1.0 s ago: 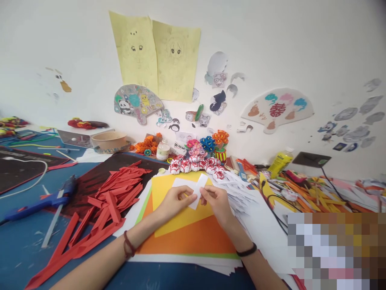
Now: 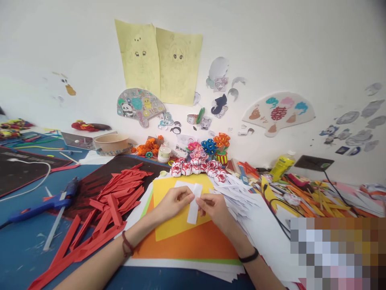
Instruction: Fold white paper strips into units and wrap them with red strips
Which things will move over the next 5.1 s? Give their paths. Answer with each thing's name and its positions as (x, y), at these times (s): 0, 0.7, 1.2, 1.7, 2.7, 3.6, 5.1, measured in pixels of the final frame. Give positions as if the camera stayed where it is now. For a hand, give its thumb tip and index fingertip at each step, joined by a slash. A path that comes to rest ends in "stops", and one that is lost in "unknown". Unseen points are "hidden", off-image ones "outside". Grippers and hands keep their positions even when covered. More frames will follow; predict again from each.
white paper strip: (195, 204) (189, 209) (189, 205) (195, 192) (201, 188) (191, 199) (193, 208)
left hand: (194, 195)/(190, 203) (190, 188)/(186, 196) (192, 190)/(184, 199) (192, 189)/(185, 200) (194, 195)/(190, 209) (190, 190)/(190, 192) (189, 188)/(189, 193)
right hand: (196, 198)/(199, 212) (190, 205)/(193, 218) (192, 197)/(195, 211) (196, 188)/(196, 200) (206, 186)/(199, 185) (189, 202)/(187, 193) (193, 198)/(197, 209)

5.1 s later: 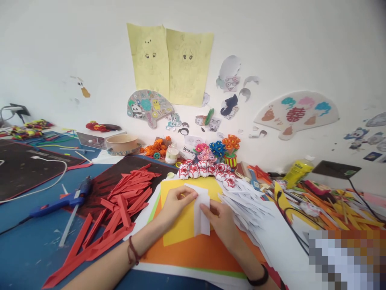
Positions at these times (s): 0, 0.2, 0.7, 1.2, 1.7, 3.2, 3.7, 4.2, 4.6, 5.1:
white paper strip: (202, 214) (202, 214) (205, 218) (207, 220) (207, 221) (207, 222) (210, 193) (203, 191) (207, 191) (202, 191)
left hand: (198, 193)/(197, 198) (200, 196)/(198, 199) (199, 199)/(197, 202) (199, 201)/(196, 204) (199, 199)/(198, 204) (200, 203)/(197, 204) (202, 199)/(198, 204) (204, 205)/(198, 210) (196, 207)/(203, 202) (200, 202)/(199, 204)

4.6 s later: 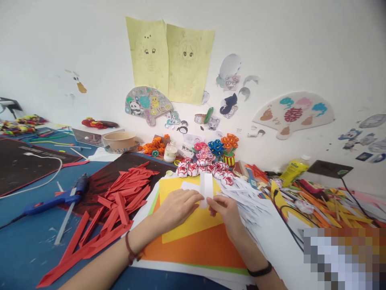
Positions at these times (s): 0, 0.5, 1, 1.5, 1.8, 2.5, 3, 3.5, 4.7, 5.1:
white paper strip: (206, 189) (201, 189) (205, 186) (208, 188) (208, 191) (211, 191) (211, 190) (207, 193) (200, 216) (200, 217)
left hand: (196, 205)/(202, 200) (199, 200)/(198, 201) (198, 199)/(196, 196) (199, 197)/(196, 202) (198, 195)/(195, 203) (201, 199)/(200, 207) (201, 201)/(198, 209) (198, 198)/(196, 209) (201, 199)/(201, 201) (199, 201)/(197, 202)
right hand: (208, 197)/(210, 210) (205, 198)/(204, 205) (205, 199)/(205, 202) (202, 201)/(200, 199) (200, 202)/(197, 200) (204, 200)/(202, 205) (203, 201)/(201, 207) (202, 204)/(202, 211) (200, 203)/(202, 214) (198, 208)/(198, 213)

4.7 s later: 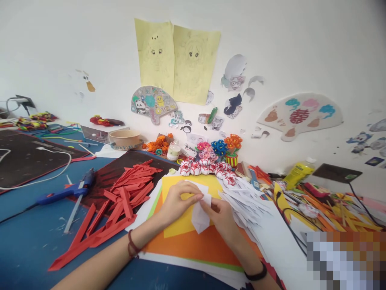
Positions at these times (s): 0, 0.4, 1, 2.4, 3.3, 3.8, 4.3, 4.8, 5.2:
white paper strip: (201, 213) (202, 214) (205, 218) (207, 217) (212, 218) (203, 189) (207, 187) stops
left hand: (202, 196)/(203, 199) (201, 199)/(199, 200) (200, 201)/(197, 201) (199, 194)/(198, 205) (205, 203)/(201, 206) (200, 194)/(197, 196) (199, 206)/(202, 187) (199, 197)/(200, 201) (201, 194)/(197, 198)
right hand: (201, 201)/(203, 212) (200, 206)/(200, 210) (201, 205)/(206, 216) (202, 205)/(206, 216) (202, 207)/(207, 217) (201, 199)/(199, 199) (209, 195)/(210, 204) (208, 197)/(206, 200) (204, 199)/(201, 196)

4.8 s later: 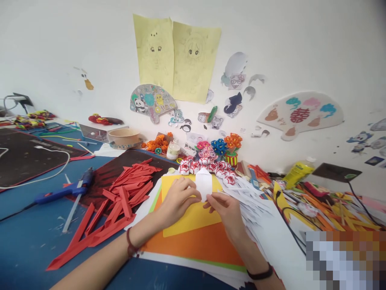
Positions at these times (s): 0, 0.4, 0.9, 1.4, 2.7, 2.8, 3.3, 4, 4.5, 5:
white paper strip: (204, 184) (207, 185) (209, 191) (210, 192) (207, 194) (207, 197) (201, 205) (197, 210) (199, 213) (199, 214)
left hand: (198, 196)/(199, 200) (201, 193)/(197, 197) (200, 193)/(197, 200) (203, 194)/(199, 204) (201, 199)/(192, 206) (201, 200)/(192, 207) (195, 199)/(188, 207) (190, 205)/(189, 200) (190, 207)/(190, 205) (192, 205)/(193, 207)
right hand: (207, 196)/(205, 199) (203, 198)/(200, 195) (201, 200)/(197, 198) (203, 199)/(198, 200) (213, 190)/(209, 191) (214, 191)/(212, 194) (212, 197)/(209, 201) (205, 208)/(207, 212) (205, 208)/(205, 207) (206, 208)/(206, 211)

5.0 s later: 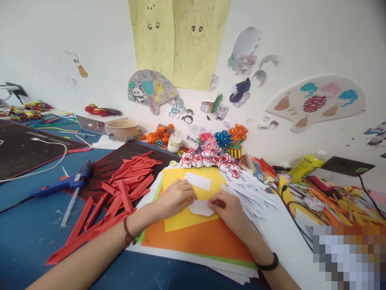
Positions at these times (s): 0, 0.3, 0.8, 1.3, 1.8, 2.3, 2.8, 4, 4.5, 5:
white paper strip: (202, 208) (202, 207) (202, 209) (202, 209) (201, 208) (200, 209) (200, 208) (201, 215) (201, 212) (207, 199)
left hand: (195, 200)/(196, 201) (195, 199)/(196, 202) (195, 203)/(198, 203) (196, 206)/(193, 208) (196, 205)/(194, 204) (179, 197)/(196, 202) (191, 198)/(195, 199) (201, 205)/(198, 207) (198, 198)/(193, 201) (195, 188)/(195, 182)
right hand: (210, 203)/(209, 205) (210, 202)/(209, 204) (211, 204)/(207, 208) (211, 205)/(209, 212) (212, 204)/(210, 214) (219, 210)/(210, 215) (218, 213)/(202, 205) (207, 207)/(207, 213) (209, 207)/(209, 212) (211, 202)/(211, 208)

